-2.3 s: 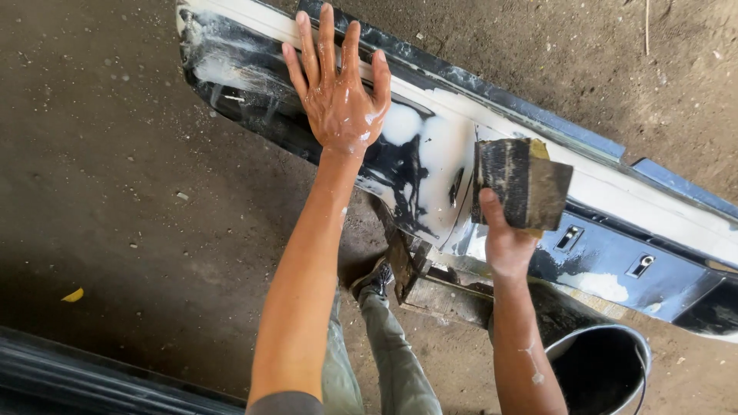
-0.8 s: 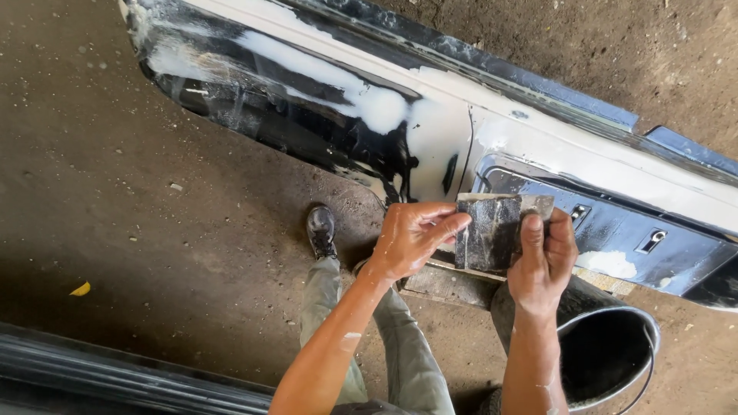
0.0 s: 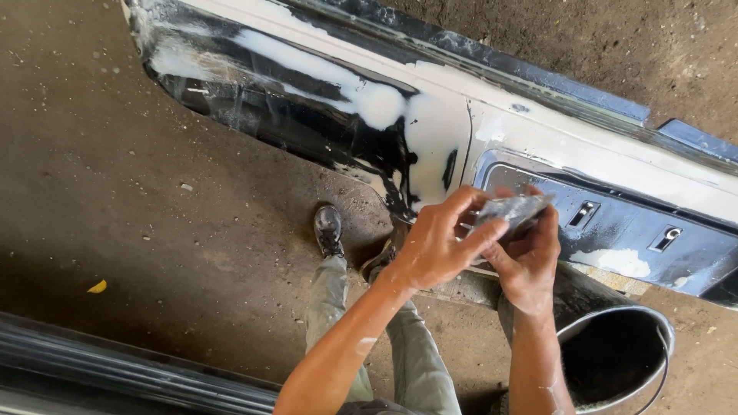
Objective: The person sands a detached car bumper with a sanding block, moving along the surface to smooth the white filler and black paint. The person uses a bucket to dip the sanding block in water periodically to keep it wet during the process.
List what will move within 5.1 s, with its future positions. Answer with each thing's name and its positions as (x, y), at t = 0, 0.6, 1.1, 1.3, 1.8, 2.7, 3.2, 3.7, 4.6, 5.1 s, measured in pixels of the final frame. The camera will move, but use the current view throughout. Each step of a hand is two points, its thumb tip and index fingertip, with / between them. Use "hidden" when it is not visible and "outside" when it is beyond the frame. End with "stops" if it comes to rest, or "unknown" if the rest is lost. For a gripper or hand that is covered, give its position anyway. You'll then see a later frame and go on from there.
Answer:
sanding block wrapped in dark sandpaper: (510, 213) (514, 173) (501, 124) (503, 144) (499, 143) (500, 155) (497, 145) (497, 149) (489, 191) (469, 256)
left hand: (500, 218)/(493, 200) (485, 159)/(458, 112) (405, 53)/(373, 15) (400, 53)/(370, 20) (395, 53)/(368, 21) (391, 55)/(368, 23) (389, 54)/(366, 21) (390, 51)/(365, 18) (390, 57)/(366, 17) (395, 53)/(367, 6)
right hand: (482, 241)/(520, 191) (487, 184)/(508, 167) (490, 154)/(493, 162) (489, 158)/(494, 162) (486, 156)/(491, 164) (481, 169)/(487, 177) (482, 163)/(491, 171) (482, 165)/(488, 170) (467, 205)/(466, 204) (455, 242)/(464, 234)

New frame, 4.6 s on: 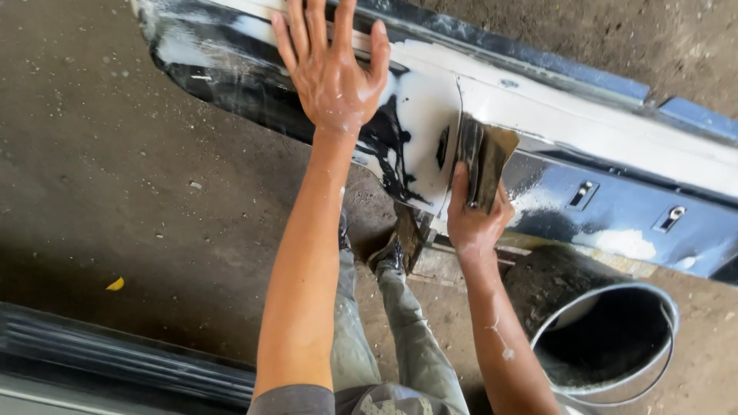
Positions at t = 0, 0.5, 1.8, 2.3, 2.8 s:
sanding block wrapped in dark sandpaper: (484, 161) (467, 227) (475, 236) (491, 243) (482, 187)
right hand: (463, 176)/(463, 176) (453, 213)/(462, 205) (466, 230)/(471, 226) (476, 237)/(484, 233) (472, 186)/(475, 177)

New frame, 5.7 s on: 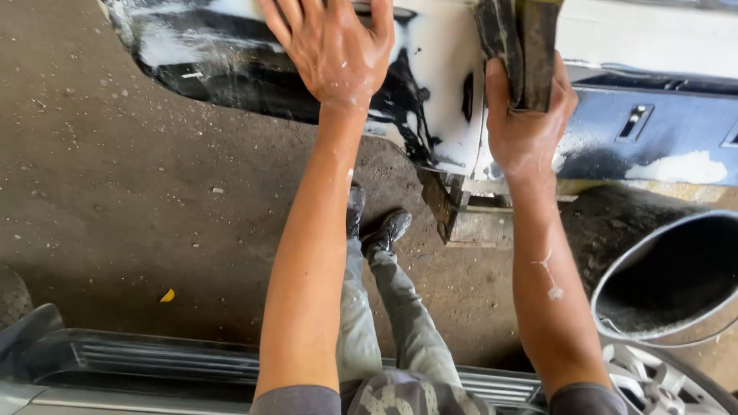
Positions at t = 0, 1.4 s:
sanding block wrapped in dark sandpaper: (519, 48) (522, 77)

